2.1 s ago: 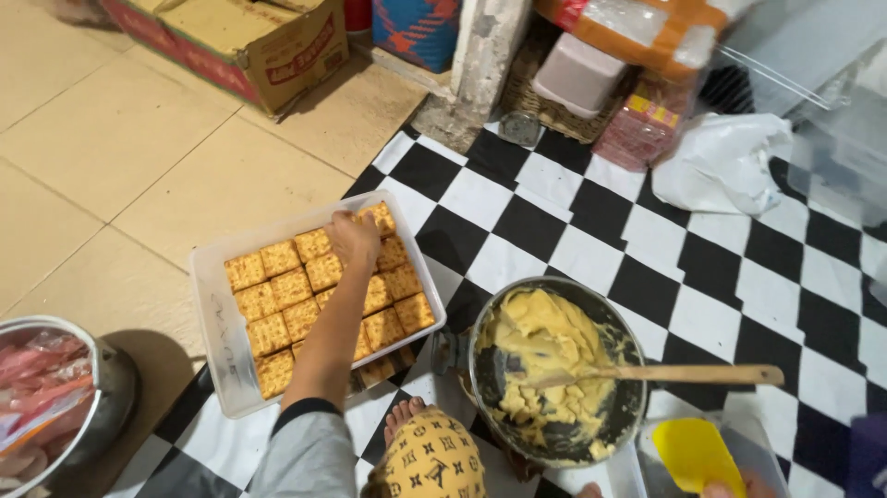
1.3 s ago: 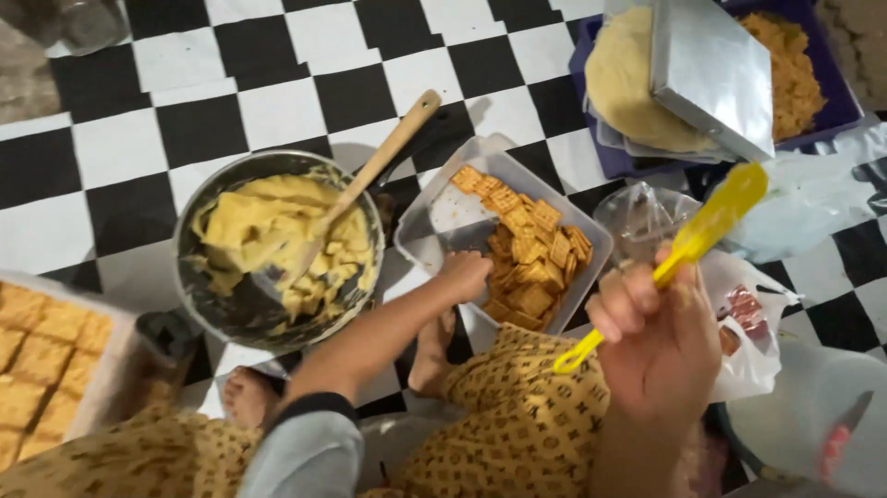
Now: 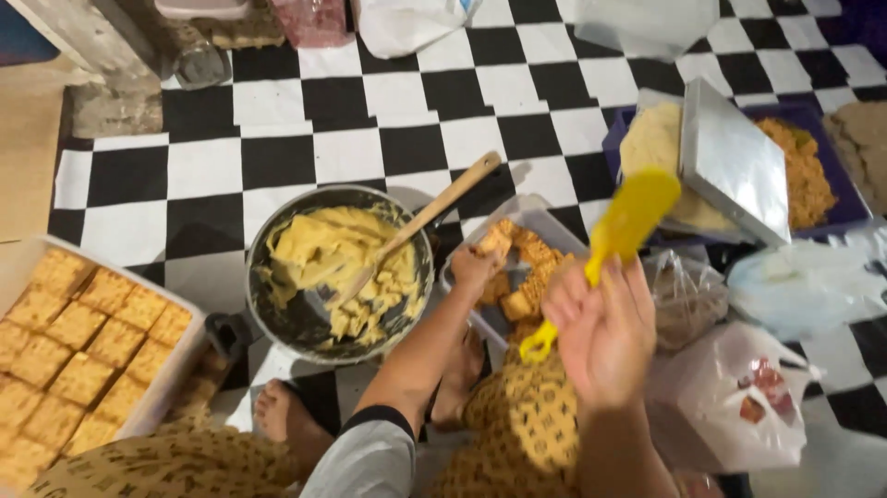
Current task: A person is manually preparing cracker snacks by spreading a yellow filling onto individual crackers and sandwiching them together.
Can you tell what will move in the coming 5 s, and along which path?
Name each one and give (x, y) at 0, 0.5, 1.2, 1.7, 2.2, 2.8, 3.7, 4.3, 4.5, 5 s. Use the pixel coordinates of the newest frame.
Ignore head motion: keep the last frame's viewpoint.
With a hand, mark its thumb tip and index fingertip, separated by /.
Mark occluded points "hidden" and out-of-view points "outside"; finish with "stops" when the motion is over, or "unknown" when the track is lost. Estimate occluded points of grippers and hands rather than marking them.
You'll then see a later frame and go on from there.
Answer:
yellow plastic spatula: (610, 249) (547, 220) (320, 262) (288, 249) (283, 248) (283, 268) (269, 238) (296, 285) (282, 300) (254, 306)
square cracker: (493, 243) (475, 239) (149, 304) (218, 334) (227, 331) (195, 335) (198, 335) (269, 286) (255, 305) (257, 295)
left hand: (497, 255)/(480, 253) (476, 251)/(469, 239) (149, 309)/(131, 307) (215, 334)/(205, 333) (223, 329)/(224, 332) (189, 338)/(196, 334) (190, 338)/(195, 330) (282, 322)/(271, 271) (255, 337)/(258, 276) (240, 313)/(250, 277)
right hand: (609, 261)/(599, 251) (558, 216)/(544, 209) (328, 266)/(340, 251) (297, 258)/(305, 245) (288, 252)/(299, 248) (278, 259)/(275, 260) (271, 238)/(268, 236) (318, 306)/(307, 286) (309, 327)/(289, 309) (285, 333)/(270, 313)

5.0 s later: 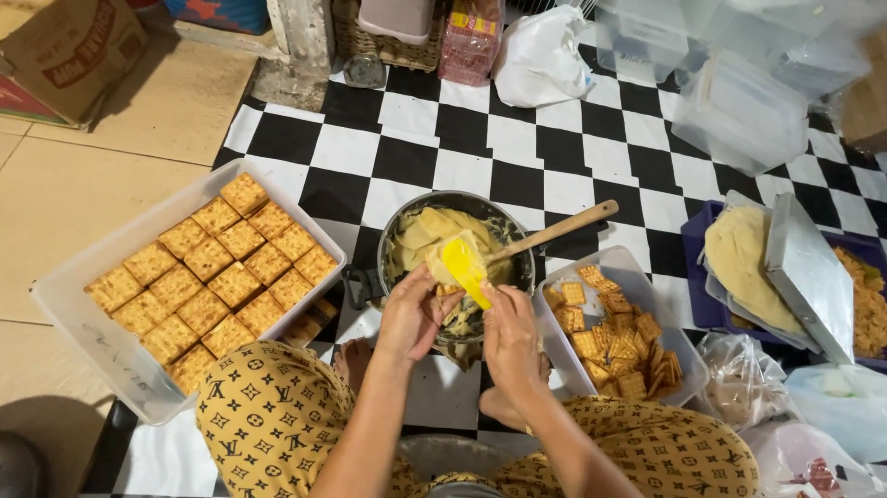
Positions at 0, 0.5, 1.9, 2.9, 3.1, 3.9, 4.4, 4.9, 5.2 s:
yellow plastic spatula: (473, 278) (481, 279) (511, 268) (505, 324) (505, 324) (505, 324) (505, 324) hidden hidden
square cracker: (446, 274) (445, 274) (437, 262) (448, 278) (452, 272) (465, 285) (479, 296) (487, 304) (491, 307)
square cracker: hidden hidden hidden (575, 298) (574, 288) (531, 308) (507, 307) stops
left hand: (432, 283)/(441, 258) (431, 283)/(442, 263) (414, 279)/(418, 252) (425, 285)/(440, 269) (428, 274)/(444, 264) (396, 271)/(451, 265) (496, 314)/(475, 286) (508, 317)/(483, 288) (509, 328)/(480, 286)
right hand: (488, 307)/(481, 287) (497, 301)/(482, 286) (520, 293)/(523, 285) (555, 318)/(566, 305) (566, 305)/(567, 305) (564, 302)/(551, 281) (518, 302)/(528, 291) (504, 317)/(525, 274) (499, 328)/(509, 300)

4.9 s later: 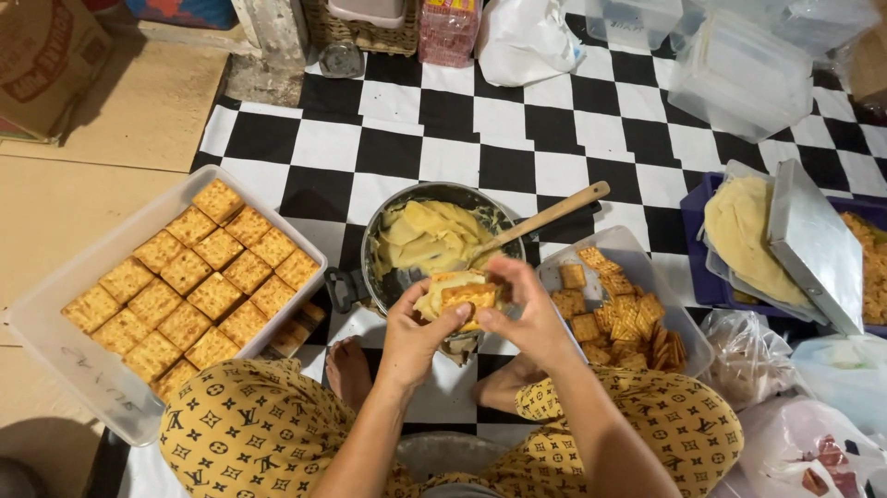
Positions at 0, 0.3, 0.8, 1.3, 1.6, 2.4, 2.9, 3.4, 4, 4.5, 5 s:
yellow plastic spatula: hidden hidden hidden hidden hidden (450, 308) (477, 280) (475, 297) (478, 297) (493, 288) (492, 286)
square cracker: (453, 299) (457, 302) (454, 307) (453, 309) (455, 310) (412, 291) (408, 284) (416, 294) (423, 301) (429, 297) (426, 292)
square cracker: (468, 303) (471, 308) (465, 311) (461, 313) (462, 314) (416, 289) (413, 286) (418, 297) (426, 304) (433, 301) (430, 297)
left hand: (474, 311)/(450, 282) (473, 324)/(447, 281) (464, 319)/(445, 297) (463, 319)/(444, 298) (463, 320)/(433, 275) (428, 288)/(405, 283) (417, 287)/(395, 264) (429, 301)/(416, 276) (435, 306)/(428, 282) (436, 305)/(431, 284) (443, 309)/(417, 269)
right hand: (470, 312)/(493, 265) (466, 324)/(477, 293) (458, 326)/(473, 302) (465, 315)/(474, 297) (466, 316)/(476, 295) (461, 305)/(464, 298) (489, 306)/(490, 280) (465, 304)/(476, 306) (469, 302)/(486, 308) (482, 291)/(496, 301) (482, 287)/(491, 304)

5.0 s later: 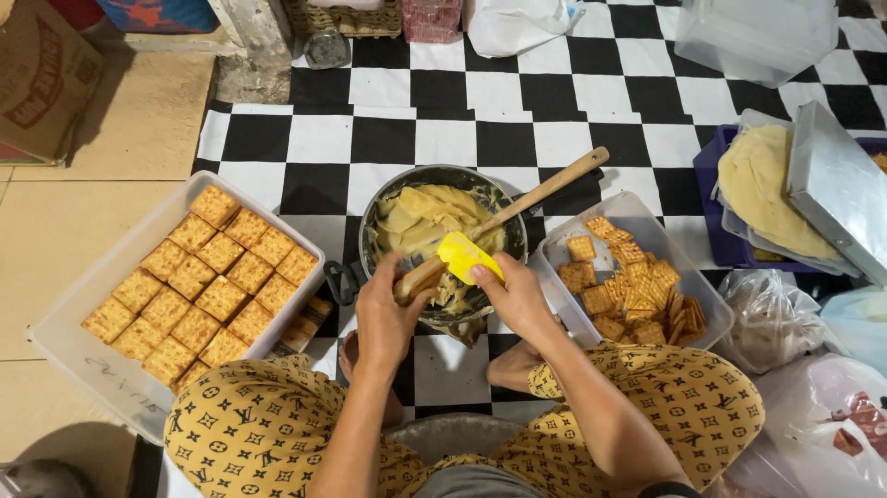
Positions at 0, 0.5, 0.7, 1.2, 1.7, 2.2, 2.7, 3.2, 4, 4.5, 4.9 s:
yellow plastic spatula: (478, 266) (467, 275) (463, 284) (492, 258) (473, 275) (465, 278) (475, 271) (469, 277) (504, 273) (509, 271) (468, 281)
left hand: (436, 294)/(406, 255) (433, 295)/(417, 279) (432, 294)/(418, 280) (428, 279)/(407, 270) (434, 287)/(423, 271) (434, 290)/(422, 273) (437, 289)/(424, 274) (440, 295)/(421, 279) (425, 276)/(403, 270) (438, 282)/(425, 267) (441, 289)/(429, 269)
right hand: (474, 267)/(487, 284) (464, 279)/(480, 291) (460, 286)/(476, 296) (493, 262)/(504, 273) (470, 278)/(492, 282) (462, 283)/(484, 286) (470, 275)/(489, 287) (464, 279)/(483, 294) (507, 275)/(516, 285) (508, 274)/(524, 281) (464, 281)/(483, 295)

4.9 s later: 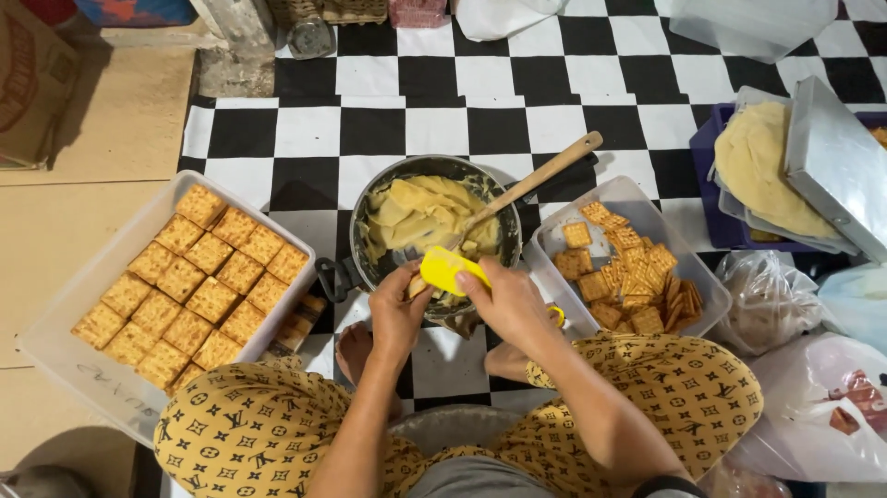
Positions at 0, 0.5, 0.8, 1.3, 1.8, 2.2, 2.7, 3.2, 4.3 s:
yellow plastic spatula: (464, 275) (504, 269) (519, 277) (476, 274) (473, 279) (476, 277) (479, 276) (490, 262) (513, 263)
square cracker: (417, 285) (410, 276) (416, 280) (425, 285) (425, 288) (427, 288) (429, 287) (432, 277) (436, 273)
square cracker: (420, 288) (413, 279) (413, 284) (430, 289) (430, 291) (431, 291) (433, 290) (436, 281) (440, 279)
left hand: (436, 284)/(423, 264) (428, 279)/(410, 269) (438, 287)/(409, 267) (445, 290)/(431, 275) (448, 292)/(436, 280) (449, 292)/(437, 280) (449, 290)/(439, 276) (447, 282)/(433, 271) (450, 281)/(436, 268)
right hand: (460, 276)/(480, 289) (504, 272)/(518, 283) (523, 280)/(534, 295) (470, 274)/(493, 287) (469, 277)/(490, 294) (472, 277)/(493, 292) (474, 274)/(494, 291) (490, 265)/(507, 276) (517, 266)/(529, 276)

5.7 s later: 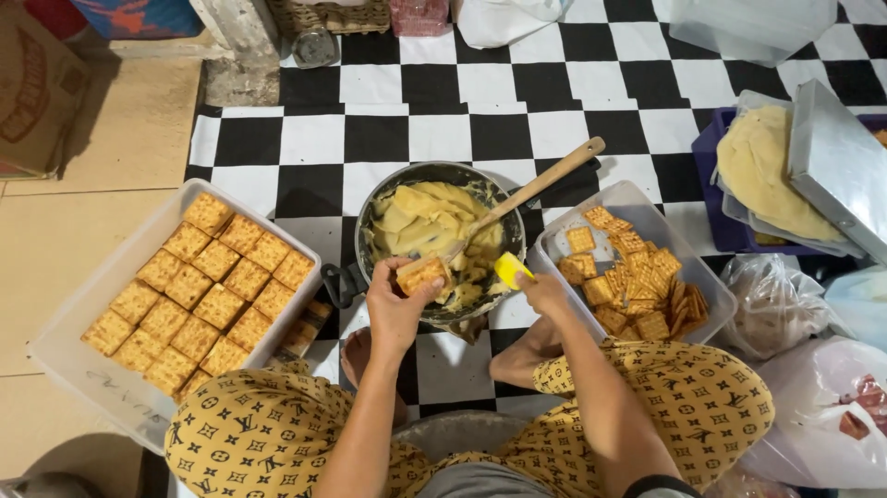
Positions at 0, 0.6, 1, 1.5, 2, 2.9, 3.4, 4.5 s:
yellow plastic spatula: (514, 273) (481, 279) (491, 273) (519, 277) (480, 280) (519, 272) (483, 274) (530, 274)
square cracker: (423, 274) (428, 286) (440, 284) (424, 279) (424, 287) (414, 279) (433, 282) (433, 286)
square cracker: (425, 279) (433, 290) (444, 288) (426, 286) (429, 291) (420, 285) (437, 287) (436, 291)
left hand: (443, 280)/(412, 263) (448, 289)/(434, 272) (452, 290)/(442, 272) (446, 286)/(422, 263) (449, 286)/(432, 273) (434, 283)/(409, 276) (446, 291)/(433, 270) (452, 296)/(415, 263)
right hand: (521, 276)/(532, 290) (478, 279)/(498, 292) (488, 272)/(507, 283) (528, 279)/(537, 290) (479, 282)/(502, 288) (526, 276)/(536, 291) (476, 274)/(495, 284) (534, 274)/(545, 285)

